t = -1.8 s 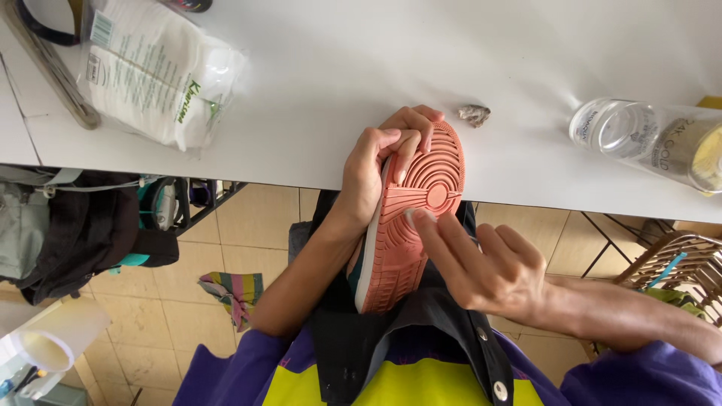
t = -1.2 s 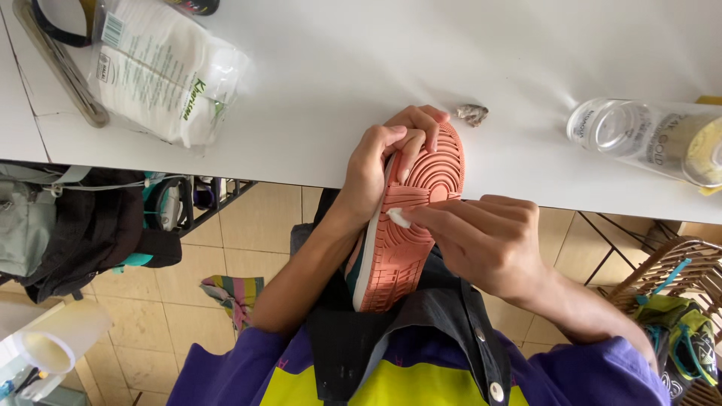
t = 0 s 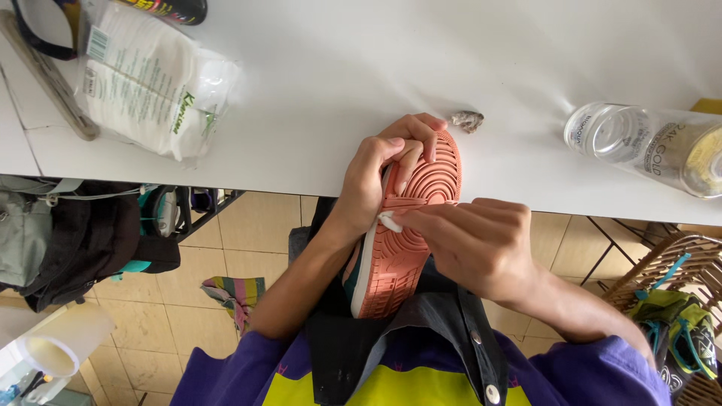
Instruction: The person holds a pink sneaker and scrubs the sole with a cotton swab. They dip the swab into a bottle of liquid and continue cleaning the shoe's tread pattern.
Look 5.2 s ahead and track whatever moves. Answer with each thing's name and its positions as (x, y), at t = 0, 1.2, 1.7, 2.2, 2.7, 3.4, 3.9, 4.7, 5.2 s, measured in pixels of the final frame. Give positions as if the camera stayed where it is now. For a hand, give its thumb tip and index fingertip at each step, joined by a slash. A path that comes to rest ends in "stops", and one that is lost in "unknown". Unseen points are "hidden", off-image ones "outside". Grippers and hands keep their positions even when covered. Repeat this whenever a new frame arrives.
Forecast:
pink-soled sneaker: (403, 222) (404, 216) (403, 222) (410, 224) (415, 233) (446, 224) (441, 226) (439, 215) (431, 222)
white cotton swab: (389, 221) (425, 204) (405, 202) (432, 206) (455, 211) (448, 204) (475, 209) (456, 195) (479, 205)
left hand: (396, 141)/(398, 189) (401, 140)/(401, 187) (404, 138)/(432, 186) (413, 143)/(428, 189) (416, 171)/(446, 162) (436, 172)/(438, 169) (430, 171)/(431, 170) (428, 166)/(432, 166) (422, 171)/(436, 166)
right hand: (429, 211)/(401, 218) (467, 215)/(431, 198) (424, 199)/(413, 198) (480, 219)/(438, 202) (468, 213)/(457, 204) (459, 204)/(460, 218) (498, 212)/(478, 208) (484, 202)/(462, 193) (500, 206)/(491, 202)

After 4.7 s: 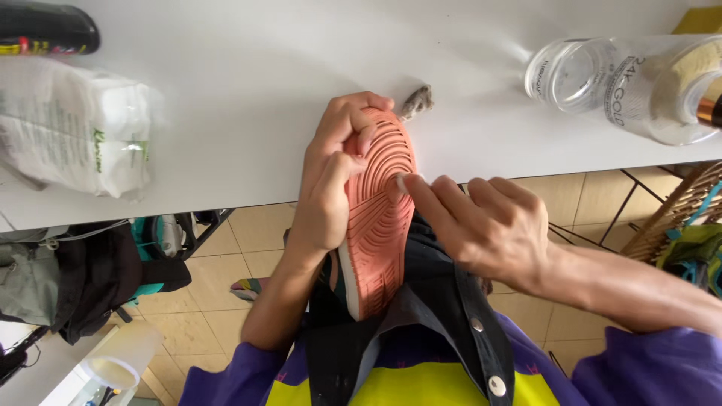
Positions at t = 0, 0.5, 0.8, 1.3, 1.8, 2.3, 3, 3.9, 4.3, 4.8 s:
pink-soled sneaker: (377, 212) (372, 219) (365, 221) (362, 229) (362, 236) (361, 231) (360, 233) (377, 215) stops
white cotton swab: (402, 183) (439, 185) (427, 194) (426, 199) (416, 200) (398, 184) (396, 196) (406, 179) (403, 182) (390, 192)
left hand: (354, 160)/(360, 158) (351, 166)/(366, 157) (368, 168)/(373, 117) (419, 223)/(405, 197) (410, 216)/(389, 206) (397, 205)/(393, 184) (397, 217)/(381, 206) (350, 129)/(366, 163) (348, 129)/(361, 161) (345, 133)/(361, 162)
right hand: (432, 186)/(410, 178) (462, 182)/(452, 179) (435, 188)/(425, 183) (431, 193)/(425, 191) (417, 203)/(430, 199) (416, 200)/(403, 193) (373, 227)/(409, 199) (423, 187)/(417, 185) (421, 186)/(422, 195) (419, 201)/(395, 203)

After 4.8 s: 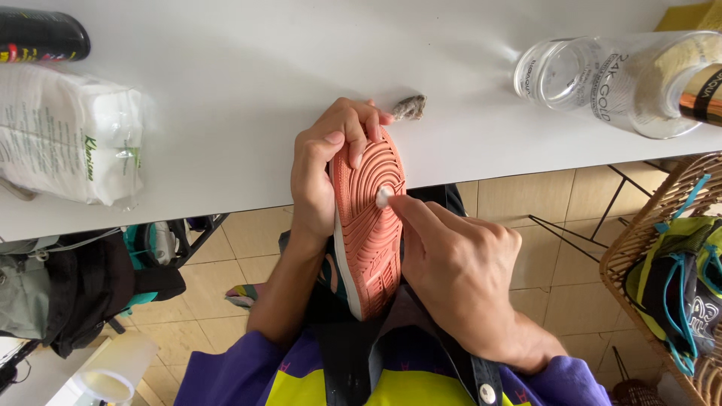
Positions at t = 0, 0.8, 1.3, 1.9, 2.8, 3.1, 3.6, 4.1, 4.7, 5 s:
pink-soled sneaker: (368, 220) (335, 231) (346, 227) (353, 225) (356, 225) (354, 227) (361, 238) (361, 230) (347, 233) (348, 232)
white cotton swab: (384, 196) (395, 211) (374, 213) (372, 219) (383, 198) (373, 214) (378, 222) (386, 199) (401, 212) (367, 230)
left hand: (338, 139)/(354, 167) (312, 192)/(317, 165) (319, 191)/(316, 172) (332, 192)/(329, 172) (336, 194)/(331, 174) (338, 196)/(332, 174) (342, 202)/(339, 179) (343, 195)/(340, 174) (324, 197)/(321, 178) (325, 197)/(324, 176)
right hand: (412, 204)/(389, 206) (406, 210)/(401, 200) (395, 211)/(390, 210) (413, 229)/(387, 231) (408, 195)/(401, 211) (414, 219)/(385, 228) (418, 224)/(386, 232) (399, 200)/(410, 214) (426, 214)/(409, 202) (413, 213)/(377, 227)

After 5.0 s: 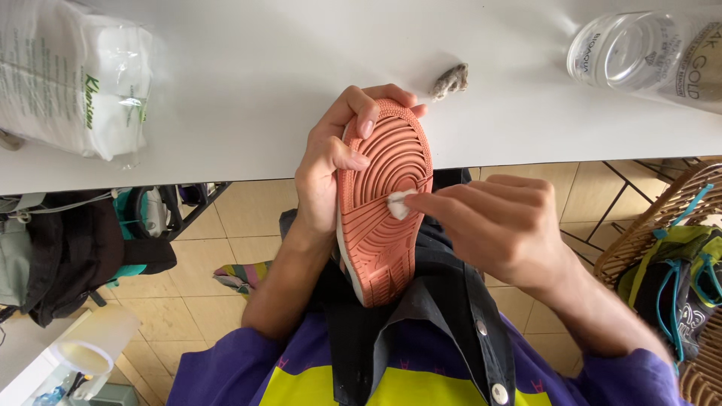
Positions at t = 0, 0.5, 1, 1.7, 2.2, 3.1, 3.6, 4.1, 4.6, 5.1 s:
pink-soled sneaker: (382, 203) (386, 206) (387, 202) (391, 211) (385, 208) (392, 208) (402, 202) (404, 195) (399, 206) (375, 213)
white cotton swab: (399, 204) (422, 194) (420, 194) (419, 206) (419, 206) (417, 203) (426, 182) (417, 200) (436, 195) (437, 197)
left hand: (361, 162)/(361, 139) (369, 161)/(368, 141) (366, 160)/(368, 138) (377, 167)/(375, 143) (366, 164)/(367, 142) (378, 166)/(377, 144) (387, 165)/(382, 143) (388, 160)/(384, 140) (384, 166)/(383, 140) (351, 171)/(359, 144)
right hand: (452, 189)/(411, 201) (472, 185)/(430, 196) (448, 184)/(435, 188) (450, 199)/(433, 214) (440, 203)/(433, 199) (481, 209)/(417, 204) (452, 182)/(445, 183) (453, 204)/(424, 209) (472, 196)/(442, 202) (457, 196)/(449, 194)

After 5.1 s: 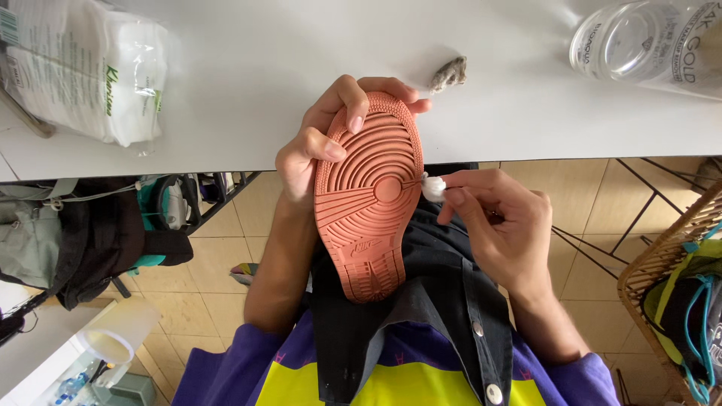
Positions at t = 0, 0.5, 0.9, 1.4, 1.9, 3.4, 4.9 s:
pink-soled sneaker: (365, 197) (371, 192) (360, 190) (374, 187) (386, 189) (388, 202) (314, 311)
white cotton swab: (433, 188) (430, 185) (429, 184) (413, 175) (424, 176) (417, 203) (421, 232)
left hand: (342, 156)/(352, 131) (345, 148)/(347, 126) (335, 149)/(342, 128) (354, 146)/(361, 126) (379, 150)/(380, 127) (376, 154)/(380, 134) (313, 250)/(353, 238)
right hand: (453, 188)/(445, 186) (453, 182)/(442, 180) (450, 180)/(444, 179) (432, 175)/(430, 177) (460, 189)/(425, 184) (435, 205)/(426, 214) (425, 243)/(415, 243)

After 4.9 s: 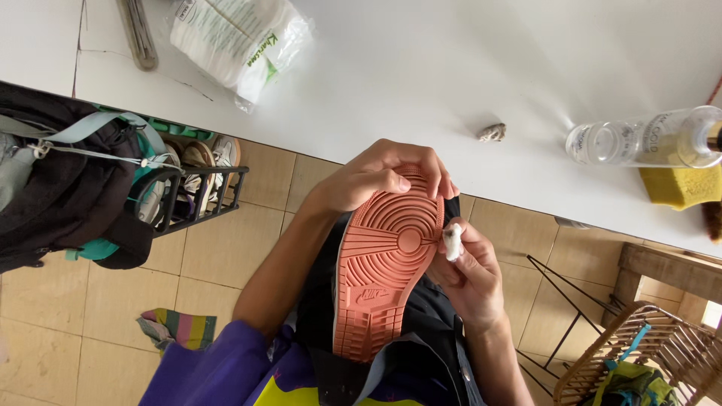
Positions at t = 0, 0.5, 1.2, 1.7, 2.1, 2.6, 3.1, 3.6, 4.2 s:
pink-soled sneaker: (381, 259) (377, 235) (394, 221) (396, 224) (397, 227) (398, 226) (403, 224) (414, 225) (411, 231)
white cotton swab: (452, 240) (440, 237) (450, 198) (452, 182) (449, 175) (451, 181) (447, 209) (433, 213) (459, 209)
left hand: (410, 195)/(435, 200) (407, 168)/(412, 191) (447, 199)/(445, 187) (450, 183)/(445, 167) (448, 188)/(444, 174) (448, 186)/(445, 178) (437, 174)/(457, 165) (427, 153)/(458, 176) (432, 155)/(458, 175)
right hand: (455, 249)/(443, 251) (444, 239)/(436, 246) (461, 200)/(450, 203) (452, 188)/(460, 182) (457, 188)/(454, 183) (457, 188)/(455, 186) (446, 212)/(450, 210) (448, 218)/(439, 218) (473, 212)/(469, 217)

